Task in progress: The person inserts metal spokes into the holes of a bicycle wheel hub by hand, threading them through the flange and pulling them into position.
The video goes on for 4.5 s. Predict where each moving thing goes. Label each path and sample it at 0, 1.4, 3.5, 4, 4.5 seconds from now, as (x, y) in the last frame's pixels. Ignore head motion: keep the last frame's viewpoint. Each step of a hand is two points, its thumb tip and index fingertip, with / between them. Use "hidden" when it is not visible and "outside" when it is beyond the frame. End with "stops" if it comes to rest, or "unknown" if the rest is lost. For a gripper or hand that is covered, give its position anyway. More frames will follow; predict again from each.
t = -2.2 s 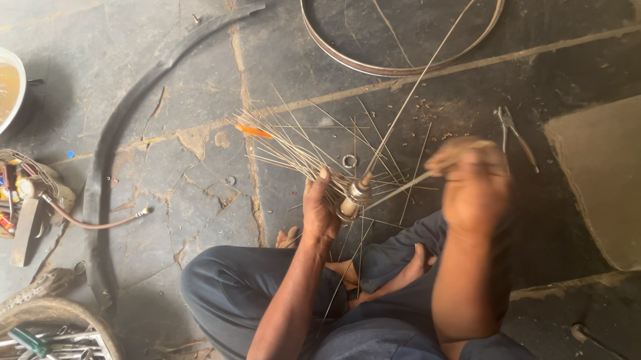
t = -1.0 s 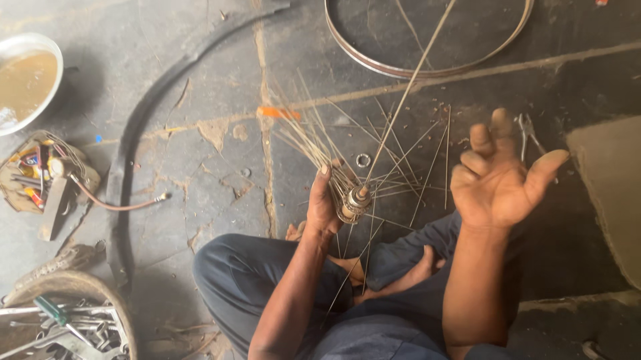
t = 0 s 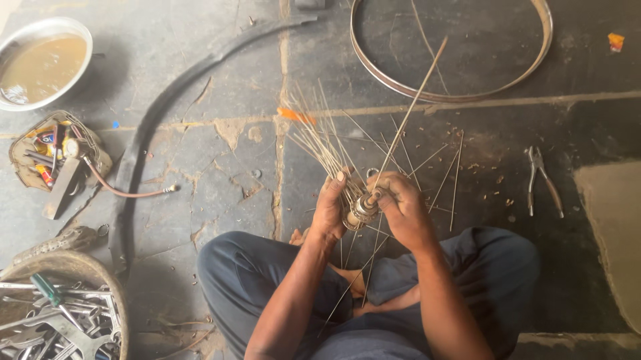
left hand: (342, 174)/(351, 167) (349, 168)/(365, 169) (344, 171)/(362, 169) (347, 165)/(364, 163) (355, 173)/(372, 170)
right hand: (376, 193)/(369, 188) (379, 196)/(366, 177) (449, 66)/(432, 35) (429, 102)/(415, 95) (389, 165)/(385, 155)

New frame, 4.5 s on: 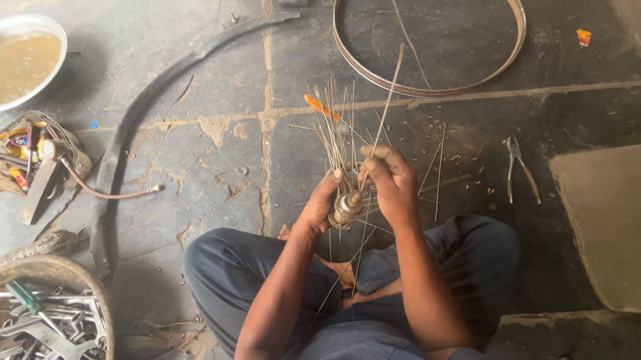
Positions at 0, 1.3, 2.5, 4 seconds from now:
metal wheel hub with bundle of spokes: (347, 207) (351, 210) (342, 186) (328, 154)
thin metal spoke: (385, 115) (385, 117) (358, 125) (319, 111)
left hand: (336, 170)/(352, 167) (344, 172)/(359, 168) (314, 157)/(327, 149) (296, 159)/(298, 151)
right hand: (368, 160)/(364, 150) (372, 168)/(373, 159) (358, 183)/(357, 184) (343, 185)/(338, 186)

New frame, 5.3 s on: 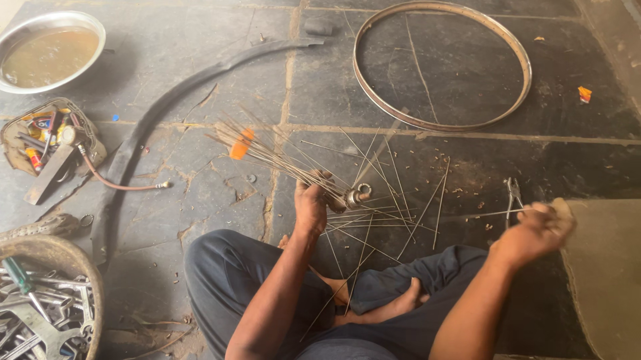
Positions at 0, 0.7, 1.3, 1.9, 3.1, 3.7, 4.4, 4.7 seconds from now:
metal wheel hub with bundle of spokes: (351, 198) (345, 221) (350, 222) (344, 220) (303, 205) (305, 207) (312, 205) (314, 204)
thin metal spoke: hidden (359, 144) (431, 157) (397, 162) (386, 168) (391, 162) stops
left hand: (321, 185)/(317, 173) (320, 179)/(342, 178) (343, 185)/(346, 184) (335, 182)/(342, 185) (285, 168)/(317, 169) (288, 169)/(318, 167) (291, 160)/(326, 155) (293, 159)/(326, 153)
right hand: (533, 205)/(545, 202) (352, 204)/(345, 197) (384, 194)/(375, 198) (362, 203)/(356, 201) (347, 221)/(345, 214) (325, 222)/(325, 204) (342, 208)/(341, 207) (340, 209)/(341, 207)

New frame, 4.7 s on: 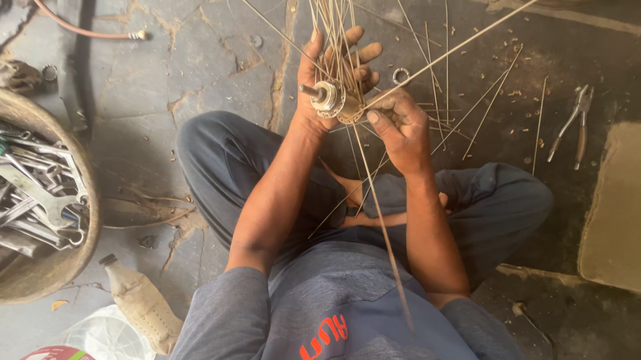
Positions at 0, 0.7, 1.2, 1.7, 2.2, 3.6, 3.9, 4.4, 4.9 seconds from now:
metal wheel hub with bundle of spokes: (335, 102) (324, 102) (348, 117) (352, 110) (356, 106) (335, 95) (335, 96) (328, 94) (303, 83)
thin metal spoke: (451, 52) (461, 22) (386, 22) (410, 20) (387, 47) hidden hidden hidden hidden
left hand: (312, 34)/(359, 29) (309, 43)/(338, 43) (336, 64)/(335, 60) (348, 59)/(347, 57) (347, 50)/(351, 55) (317, 49)/(307, 47) (315, 51)/(304, 52) (307, 50)/(297, 52) (262, 44)/(255, 42)
right hand: (370, 113)/(370, 110) (382, 115)/(385, 79) (359, 125)/(358, 108) (366, 123)/(369, 96) (366, 117)/(368, 98) (415, 100)/(374, 77) (447, 93)/(401, 72) outside/(631, 128) (294, 170)/(289, 163)

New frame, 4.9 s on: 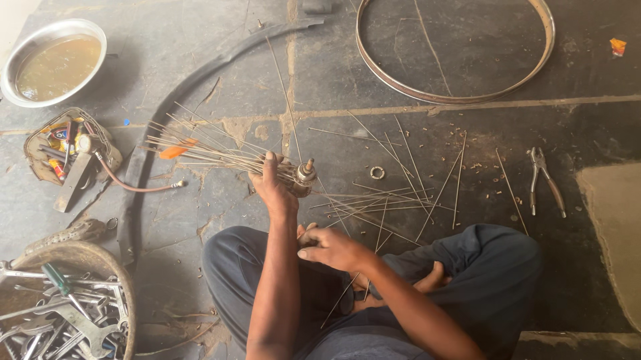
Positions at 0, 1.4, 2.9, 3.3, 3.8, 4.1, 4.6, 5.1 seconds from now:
metal wheel hub with bundle of spokes: (302, 179) (310, 176) (340, 186) (320, 169) (302, 169) (282, 173) (337, 185) (356, 187)
left hand: (268, 157)/(263, 156) (275, 164)/(290, 160) (310, 159)/(300, 152) (273, 151)/(288, 144) (253, 154)/(279, 144) (233, 158)/(261, 142) (304, 145)/(318, 143) (324, 154)/(327, 155)
right hand: (303, 250)/(299, 245) (464, 167)/(414, 147) (386, 186)/(386, 184) (358, 189)/(358, 178) (323, 214)/(325, 189) (345, 205)/(340, 200) (397, 171)/(372, 159) (387, 180)/(383, 180)

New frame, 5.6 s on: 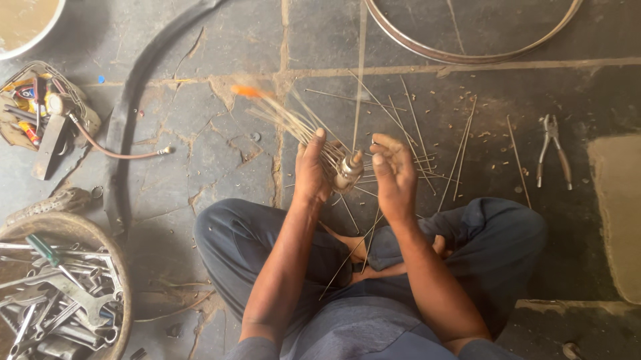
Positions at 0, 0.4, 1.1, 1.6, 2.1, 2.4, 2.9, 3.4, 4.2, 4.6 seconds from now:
metal wheel hub with bundle of spokes: (348, 171) (357, 186) (350, 193) (319, 178) (318, 187) (328, 173) (322, 165) (327, 170) (335, 168) (320, 166)
thin metal spoke: hidden (398, 114) (402, 126) (349, 106) (364, 115) (403, 126) (449, 135) (406, 127) (381, 127) hidden
left hand: (319, 132)/(321, 135) (337, 141)/(345, 141) (328, 145)/(332, 142) (288, 136)/(309, 135) (309, 133)/(331, 133) (319, 119)/(339, 128) (304, 117)/(325, 120) (315, 121)/(333, 124) (318, 122)/(328, 125) (299, 121)/(316, 123)
right hand: (375, 157)/(376, 137) (374, 159)/(371, 150) (376, 170)/(366, 165) (335, 194)/(332, 189) (358, 174)/(346, 161) (376, 153)/(371, 148) (371, 157)/(370, 156) (365, 157)/(366, 158) (347, 161)/(349, 161) (352, 172)/(346, 155)

